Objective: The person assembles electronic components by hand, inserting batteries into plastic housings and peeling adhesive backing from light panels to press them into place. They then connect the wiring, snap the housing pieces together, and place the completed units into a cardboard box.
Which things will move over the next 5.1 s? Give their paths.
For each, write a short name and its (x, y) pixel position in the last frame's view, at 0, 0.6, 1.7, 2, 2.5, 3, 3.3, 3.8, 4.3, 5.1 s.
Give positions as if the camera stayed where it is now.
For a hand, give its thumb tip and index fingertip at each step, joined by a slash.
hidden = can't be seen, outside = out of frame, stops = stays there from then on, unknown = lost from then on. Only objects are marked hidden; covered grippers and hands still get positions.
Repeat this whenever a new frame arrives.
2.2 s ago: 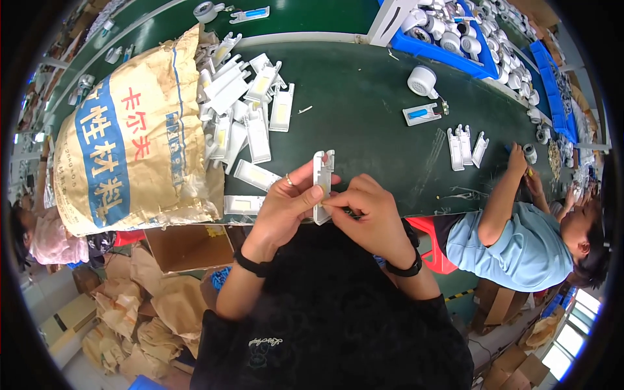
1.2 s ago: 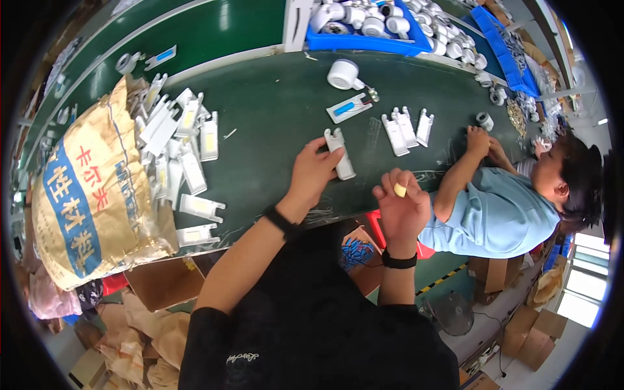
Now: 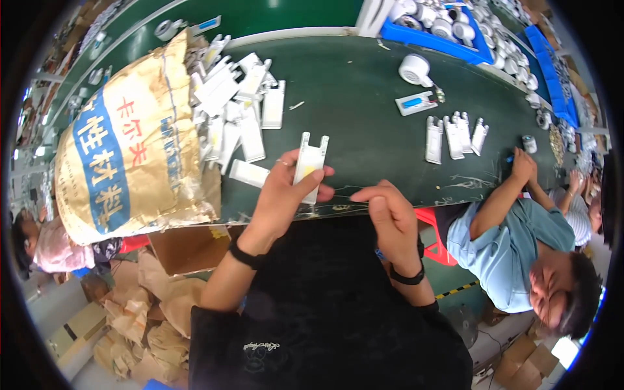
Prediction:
white plastic housing: (309, 168) (337, 168) (413, 148) (419, 140) (449, 132) stops
white plastic housing: (251, 174) (251, 174) (251, 174) (251, 174) (251, 174) (270, 179) (321, 180) (332, 179) (332, 181) (361, 189)
yellow adhesive backing strip: (308, 171) (337, 173) (461, 171) (454, 185) (449, 215) (361, 204) (370, 212) hidden hidden hidden
yellow adhesive backing strip: hidden hidden hidden hidden hidden hidden (321, 178) (331, 179) (331, 181) (393, 202)
left hand: (321, 170)/(315, 157) (328, 158)/(339, 144) (411, 142)/(401, 129) (419, 151)/(401, 125) (423, 174)/(429, 145) (266, 185)/(275, 166) (322, 137)/(328, 141) (321, 127)/(350, 145) (324, 131)/(348, 150) (356, 152)/(356, 168)
right hand: (366, 200)/(356, 194) (347, 194)/(341, 186) (467, 180)/(464, 179) (458, 192)/(458, 189) (460, 200)/(452, 211) (360, 168)/(342, 174) (379, 177)/(361, 182) (340, 200)/(336, 192) (336, 201)/(332, 197) (398, 210)/(400, 204)

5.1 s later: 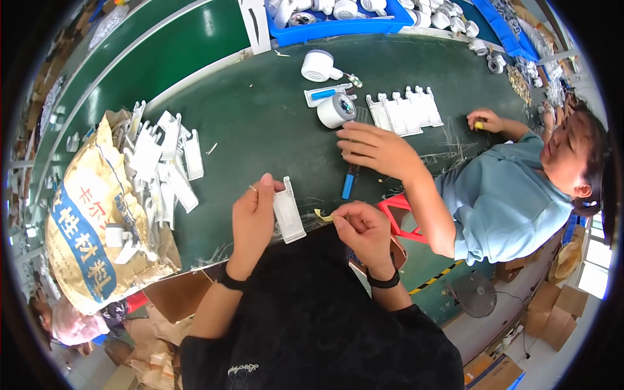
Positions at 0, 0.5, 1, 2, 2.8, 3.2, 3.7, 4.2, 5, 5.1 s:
white plastic housing: (288, 212) (369, 147) (386, 129) stops
round white lamp head with battery housing: (119, 241) (119, 241) (119, 241) (97, 250) (300, 138) (291, 134) (302, 145) (304, 143) (321, 167) (324, 167)
yellow adhesive backing strip: (323, 215) (382, 215) (367, 211) hidden hidden hidden hidden hidden hidden hidden
left hand: (272, 177)/(284, 189) (361, 114)/(361, 129) (341, 126)/(334, 112) (107, 243)/(94, 240) (296, 145)/(272, 118) (273, 158)/(239, 126) (294, 151)/(303, 155) (286, 177)/(277, 165) (310, 180)/(302, 144) (314, 182)/(305, 146)
right hand: (334, 220)/(335, 214) (389, 219)/(392, 212) (384, 209)/(381, 210) (265, 201)/(272, 222) (361, 196)/(347, 206) (333, 173)/(346, 150) (328, 163)/(329, 183) (352, 157)/(360, 153) (355, 183)/(358, 174) (358, 183)/(361, 174)

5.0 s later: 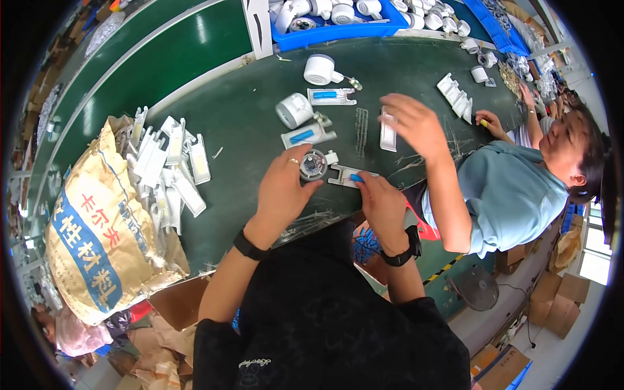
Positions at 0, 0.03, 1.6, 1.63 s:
round white lamp head with battery housing: (327, 169) (329, 169) (403, 84) (402, 81)
left hand: (317, 182)/(308, 148) (321, 184)/(312, 149) (401, 88)/(403, 63) (400, 86)/(401, 59)
right hand: (360, 184)/(362, 175) (363, 184)/(365, 174) (375, 208)/(374, 207) (376, 208)/(374, 207)

